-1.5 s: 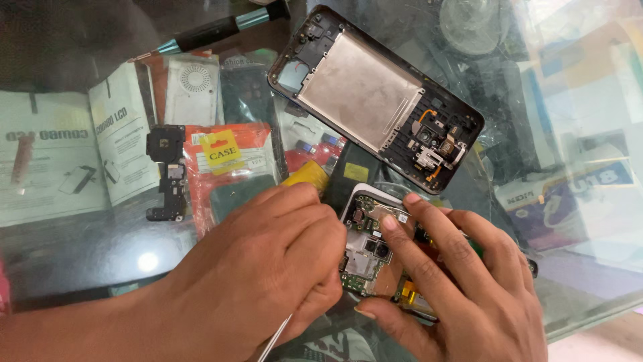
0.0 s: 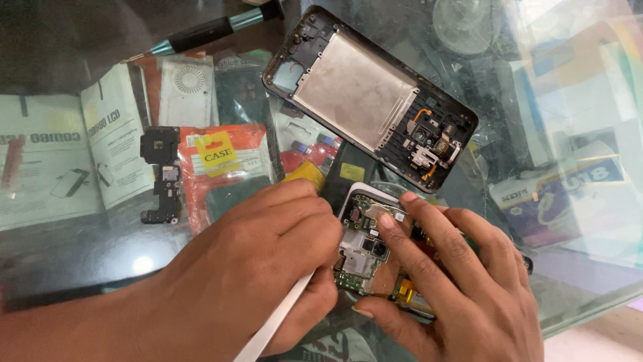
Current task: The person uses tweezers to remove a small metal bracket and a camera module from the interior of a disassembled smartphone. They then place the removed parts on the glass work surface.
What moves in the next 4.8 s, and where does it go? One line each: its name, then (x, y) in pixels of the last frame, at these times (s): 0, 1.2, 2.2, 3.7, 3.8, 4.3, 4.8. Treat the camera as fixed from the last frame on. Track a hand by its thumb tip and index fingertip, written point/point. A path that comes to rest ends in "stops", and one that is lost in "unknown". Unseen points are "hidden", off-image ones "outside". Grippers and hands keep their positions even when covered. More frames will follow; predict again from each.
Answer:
metal tweezers: (278, 314) (268, 305) (270, 296) (284, 280) (284, 279) (282, 277) (288, 269)
left hand: (326, 274)/(312, 264) (325, 271)/(314, 256) (321, 272)/(309, 261) (325, 268)/(317, 251) (323, 267)/(318, 251) (323, 265)/(322, 246) (319, 260)/(312, 244)
right hand: (359, 306)/(387, 223) (596, 110)/(634, 87) (619, 26)/(617, 57) (603, 22)/(630, 12) (606, 18)/(634, 6) (613, 2)/outside outside

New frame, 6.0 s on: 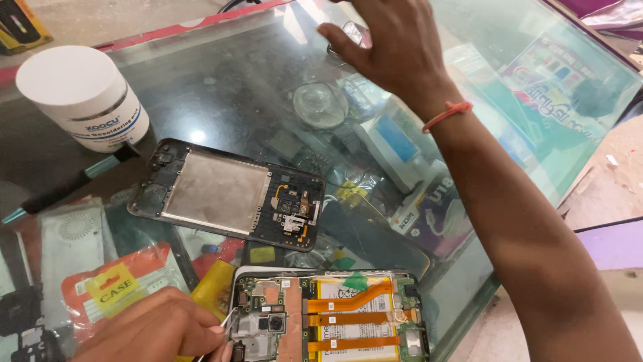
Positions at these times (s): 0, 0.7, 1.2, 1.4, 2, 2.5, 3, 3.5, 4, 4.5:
metal tweezers: (219, 334) outside outside outside outside outside outside stops
intact smartphone with glossy screen: (352, 38) (384, 49) (384, 49) (384, 49) (384, 49) (384, 49) (384, 49) (384, 49) hidden hidden
left hand: (227, 344)/(201, 345) (196, 354)/(166, 356) (201, 352)/(177, 352) (203, 358)/(176, 359) (202, 361)/(176, 358) (205, 348)/(183, 345) outside/(180, 360) (202, 361)/(181, 358) stops
right hand: (331, 34)/(343, 4) (215, 277)/(196, 271) (238, 296)/(224, 289) (242, 295)/(224, 291) (251, 300)/(220, 282) (245, 301)/(217, 284) (250, 306)/(222, 284) (253, 299)/(223, 279) (257, 302)/(223, 280) (258, 298)/(223, 280)

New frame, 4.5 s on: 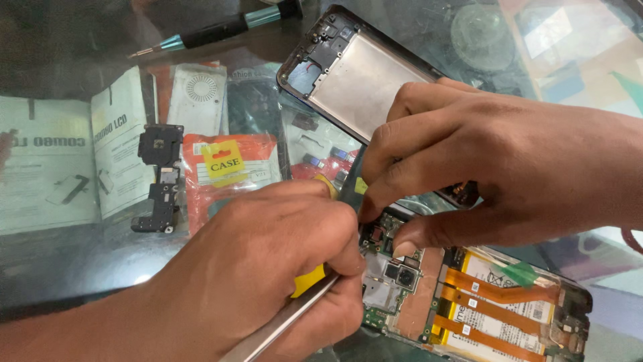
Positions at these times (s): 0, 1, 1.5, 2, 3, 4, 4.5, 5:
metal tweezers: (286, 318) (294, 316) (285, 312) (298, 319) (297, 319) (245, 339) (217, 351) (180, 322)
left hand: (347, 299)/(332, 283) (351, 298)/(333, 284) (333, 291)/(318, 281) (322, 292)/(324, 265) (345, 300)/(323, 286) (345, 286)/(328, 271) (348, 285)/(330, 269) (336, 274)/(310, 267)
right hand: (410, 253)/(372, 214) (409, 251)/(370, 210) (408, 251)/(369, 209) (408, 250)/(369, 205) (413, 257)/(372, 204) (421, 266)/(373, 209) (421, 265)/(379, 213) (415, 269)/(378, 198)

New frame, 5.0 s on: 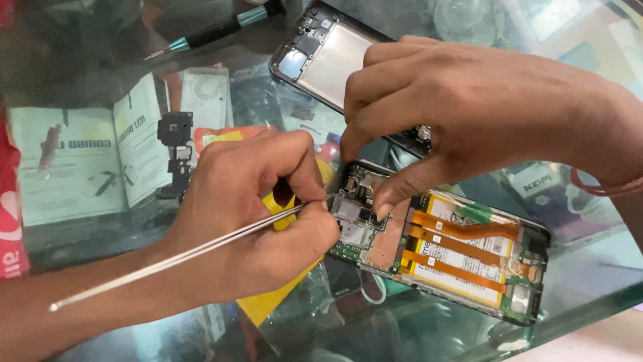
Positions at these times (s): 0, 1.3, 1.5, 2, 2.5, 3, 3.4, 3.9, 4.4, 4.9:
metal tweezers: (191, 253) (190, 258) (242, 312) (282, 348) (282, 361) (302, 352) (286, 332) (265, 303) (253, 274) (308, 259)
left hand: (319, 218)/(295, 212) (353, 235)/(315, 228) (334, 277)/(332, 265) (313, 303)/(281, 305) (335, 326)/(307, 306) (342, 327)/(318, 302) (328, 322)/(313, 306) (353, 277)/(343, 260) (334, 249)/(331, 224) (346, 241)/(338, 221)
right hand: (390, 214)/(354, 156) (471, 236)/(479, 191) (485, 226)/(482, 188) (496, 230)/(508, 204) (498, 242)/(509, 201) (481, 249)/(493, 204) (462, 267)/(405, 252) (472, 280)/(431, 259) (470, 285)/(418, 260) (461, 291)/(412, 276)

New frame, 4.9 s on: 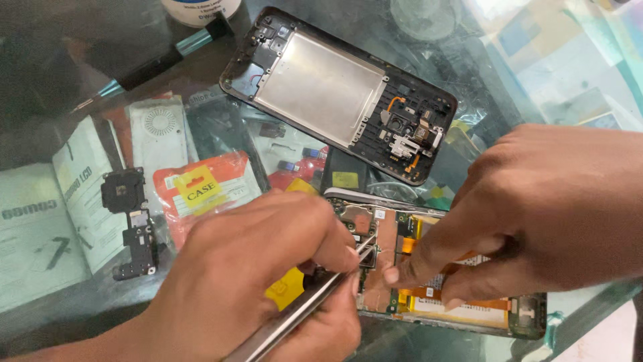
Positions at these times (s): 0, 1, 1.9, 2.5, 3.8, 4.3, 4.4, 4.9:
metal tweezers: (296, 314) (295, 313) (305, 308) (318, 311) (306, 325) (229, 361) outside (216, 265)
left hand: (336, 282)/(323, 265) (350, 291)/(330, 281) (350, 287)/(327, 271) (344, 287)/(330, 280) (328, 285)/(320, 279) (326, 295)/(295, 299) outside (340, 262)/(329, 233)
right hand: (464, 299)/(412, 287) (465, 293)/(410, 282) (461, 296)/(410, 284) (463, 292)/(414, 282) (449, 301)/(406, 292) (434, 288)/(399, 254) (429, 316)/(402, 262) (393, 334)/(421, 248)

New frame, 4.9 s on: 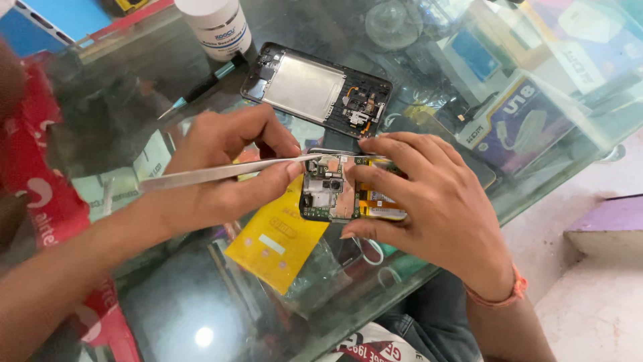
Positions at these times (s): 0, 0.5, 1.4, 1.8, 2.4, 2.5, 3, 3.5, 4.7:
metal tweezers: (226, 171) (249, 219) (248, 215) (268, 203) (263, 205) (265, 205) (249, 198) (243, 224) (258, 243)
left hand: (293, 172)/(290, 160) (295, 213)/(291, 201) (298, 205)/(297, 190) (308, 191)/(306, 172) (305, 193)/(304, 177) (306, 191)/(302, 178) (273, 166)/(262, 154) (289, 207)/(289, 177) (297, 230)/(297, 202)
right hand: (341, 231)/(354, 174) (348, 232)/(356, 184) (348, 231)/(356, 187) (351, 230)/(355, 187) (351, 232)/(357, 191) (352, 232)/(358, 189) (350, 237)/(353, 191) (349, 239)/(354, 195) (349, 241)/(355, 196)

